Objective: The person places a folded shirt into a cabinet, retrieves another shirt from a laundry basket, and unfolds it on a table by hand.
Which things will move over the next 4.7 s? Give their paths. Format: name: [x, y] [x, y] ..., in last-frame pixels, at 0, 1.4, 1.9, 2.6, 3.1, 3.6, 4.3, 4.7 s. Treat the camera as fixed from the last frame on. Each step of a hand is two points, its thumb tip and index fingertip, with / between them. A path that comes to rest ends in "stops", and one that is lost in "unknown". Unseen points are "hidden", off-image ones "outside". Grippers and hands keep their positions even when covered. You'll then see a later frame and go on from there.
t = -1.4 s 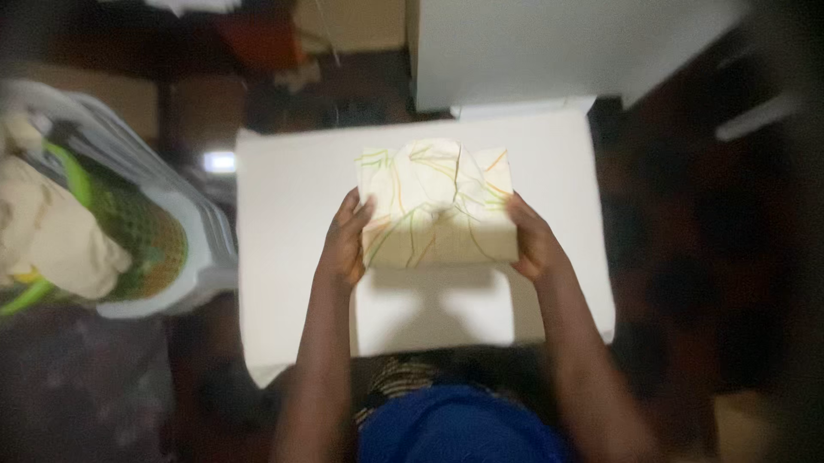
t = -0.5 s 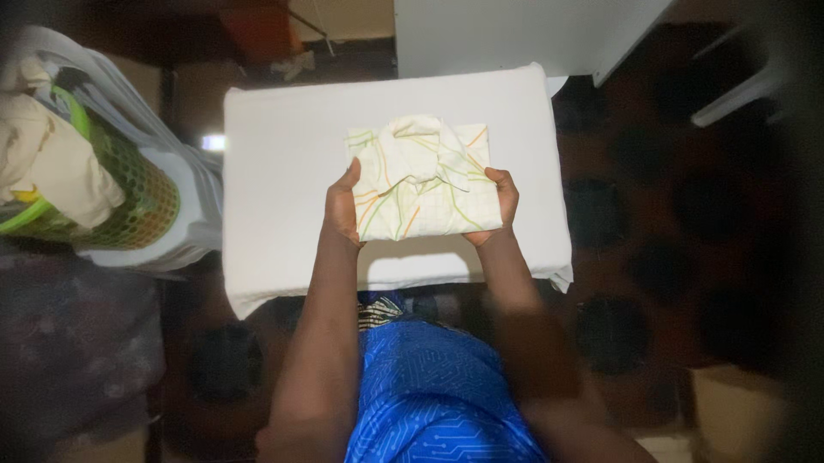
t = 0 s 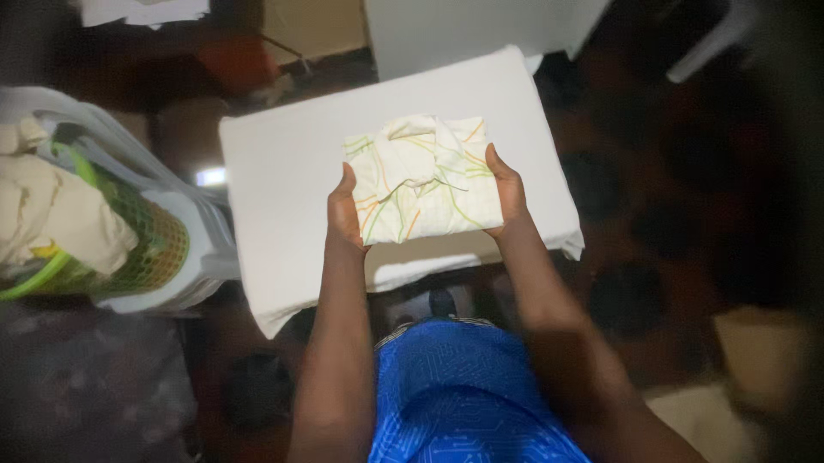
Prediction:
folded white shirt with green and orange lines: [422, 180] [552, 219] [553, 182] [561, 95] [518, 82] [485, 41] [486, 49] [470, 62]
left hand: [346, 164]/[384, 155] [503, 178]/[528, 177] [515, 149]/[529, 151] [525, 51]/[532, 66] [497, 32]/[499, 46] outside/[472, 0] [459, 16]/[455, 22] [442, 26]/[436, 32]
right hand: [491, 144]/[446, 146] [638, 177]/[594, 173] [636, 133]/[594, 136] [621, 38]/[587, 59] [574, 35]/[550, 50] [536, 15]/[513, 27] [522, 34]/[518, 39] [502, 47]/[498, 49]

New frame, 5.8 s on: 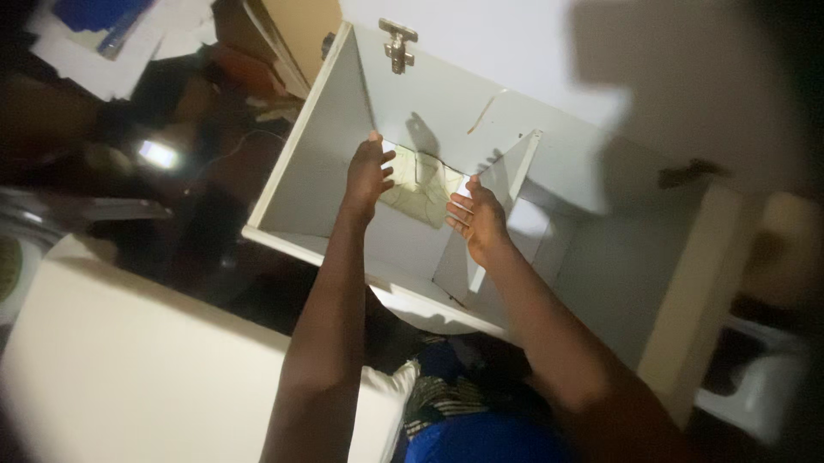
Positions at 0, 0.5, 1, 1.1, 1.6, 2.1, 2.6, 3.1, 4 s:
left hand: [373, 134]/[374, 139] [243, 236]/[290, 206] outside/[188, 427] outside outside outside outside outside outside
right hand: [475, 177]/[466, 184] [438, 189]/[407, 185] [330, 350]/[281, 335] [293, 393]/[252, 377] outside outside outside outside outside

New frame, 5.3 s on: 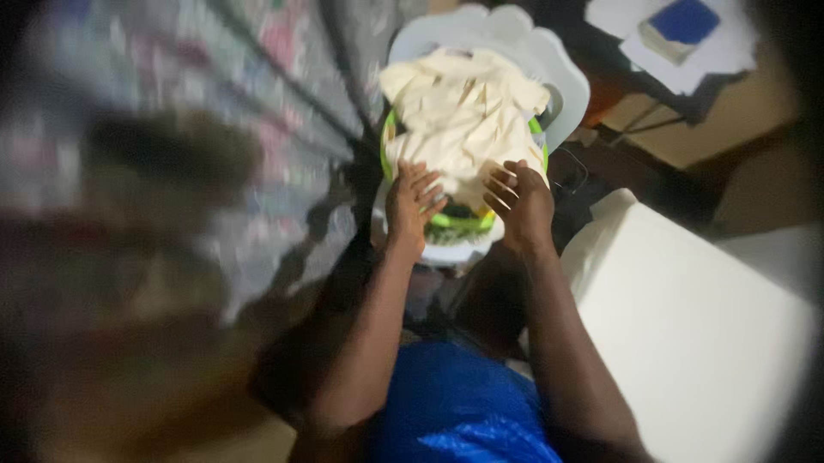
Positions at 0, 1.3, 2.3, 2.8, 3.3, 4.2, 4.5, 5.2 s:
plain cream long-sleeved shirt: [463, 122] [535, 150] [547, 114] [521, 160] [524, 121] [516, 139] [568, 131] [512, 126]
left hand: [399, 168]/[423, 170] [488, 98]/[488, 86] outside [504, 107]/[492, 95] [406, 3]/outside [588, 197]/[585, 167] [513, 127]/[510, 104] [443, 63]/[432, 40]
right hand: [523, 164]/[506, 165] [614, 118]/[633, 101] [665, 161]/[658, 102] [651, 123]/[619, 120] [752, 123]/[728, 131] [500, 185]/[538, 123] [543, 168]/[585, 126] [576, 198]/[594, 186]

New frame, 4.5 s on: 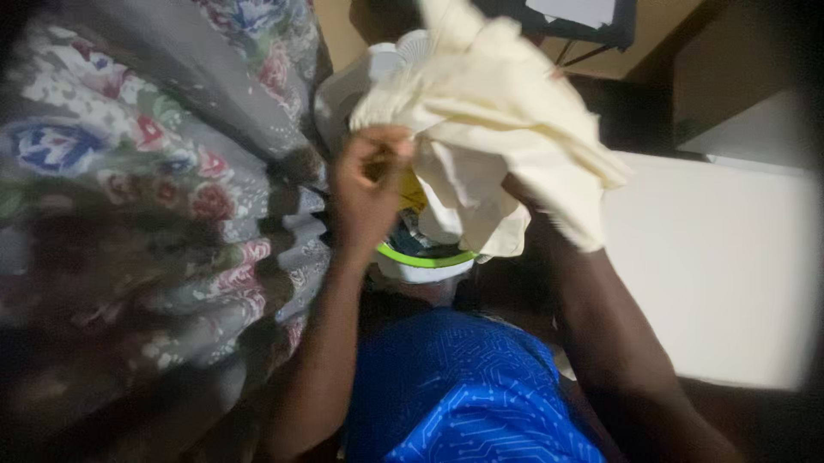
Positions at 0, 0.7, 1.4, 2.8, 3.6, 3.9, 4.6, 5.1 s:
plain cream long-sleeved shirt: [489, 122] [434, 136] [385, 148] [424, 150] [448, 182] [529, 179] [442, 170] [438, 195]
left hand: [411, 157]/[401, 136] [323, 122]/[305, 105] [315, 108]/[334, 80] [392, 145]/[381, 116] [418, 185]/[402, 153] [423, 232]/[404, 192] [399, 176]/[414, 170] [365, 165]/[387, 153]
right hand: [469, 175]/[492, 120] [520, 185]/[533, 165] [447, 191]/[458, 133] [511, 189]/[521, 170] [526, 176]/[502, 152] [614, 161]/[570, 122] [539, 198]/[562, 173] [486, 184]/[481, 171]

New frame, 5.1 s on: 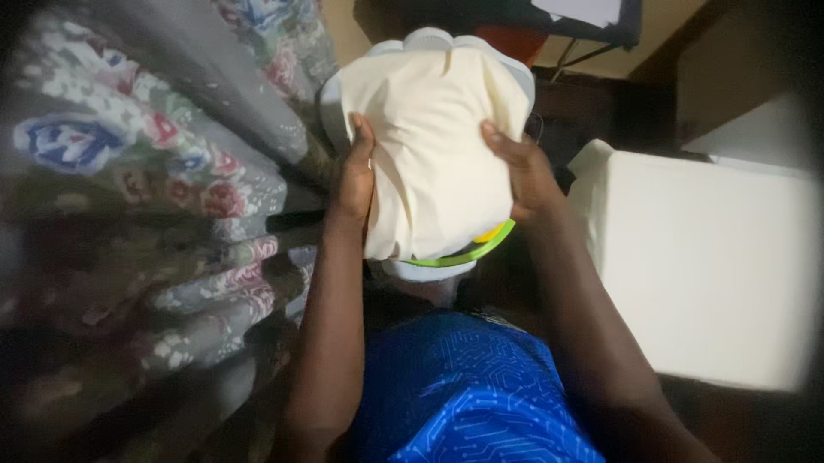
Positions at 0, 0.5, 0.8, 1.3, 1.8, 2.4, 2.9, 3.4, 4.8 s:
plain cream long-sleeved shirt: [434, 148] [443, 116] [407, 133] [409, 135] [365, 110] [351, 74] [452, 104] [610, 257] outside
left hand: [358, 118]/[377, 109] [350, 150]/[378, 152] [387, 173]/[383, 178] [392, 207]/[380, 210] [608, 234]/[594, 227] [182, 140]/[185, 132] [630, 439]/[645, 432] [564, 235]/[563, 242] [812, 273]/[782, 268]
right hand: [486, 130]/[476, 122] [528, 100]/[488, 90] [476, 111]/[466, 114] [474, 116]/[446, 114] [418, 84]/[401, 82] [418, 61]/[400, 59] [517, 119]/[503, 109] [653, 306]/[639, 277] outside

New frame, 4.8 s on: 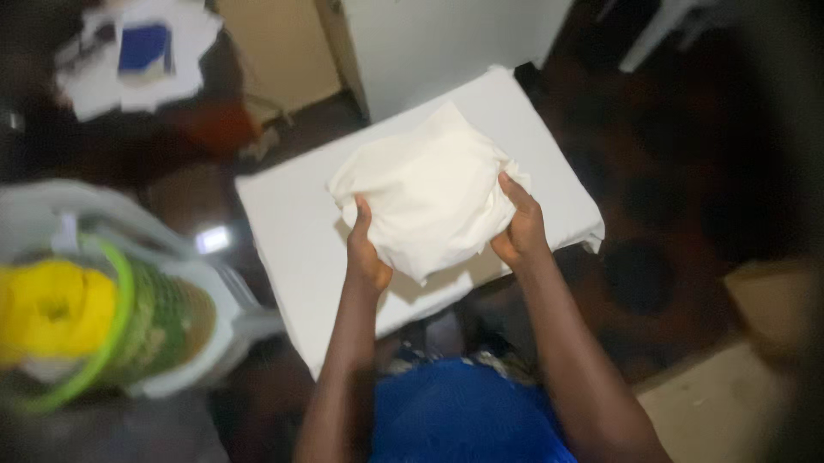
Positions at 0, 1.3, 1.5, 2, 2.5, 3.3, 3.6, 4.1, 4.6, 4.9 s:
plain cream long-sleeved shirt: [427, 195] [412, 209] [414, 217] [420, 215] [431, 209] [440, 216] [400, 215] [372, 217] stops
left hand: [358, 198]/[381, 185] [419, 271]/[393, 231] [405, 269]/[395, 238] [394, 255]/[395, 244] [417, 266]/[403, 239] [400, 215]/[376, 218] [333, 223]/[316, 224] [323, 275]/[330, 265] [356, 239]/[350, 237] [417, 274]/[424, 267]
right hand: [502, 173]/[482, 160] [454, 239]/[453, 197] [458, 238]/[457, 208] [465, 232]/[468, 224] [515, 224]/[487, 207] [479, 185]/[482, 183] [541, 136]/[548, 132] [574, 152]/[586, 134] [388, 237]/[395, 224] [393, 239]/[398, 231]

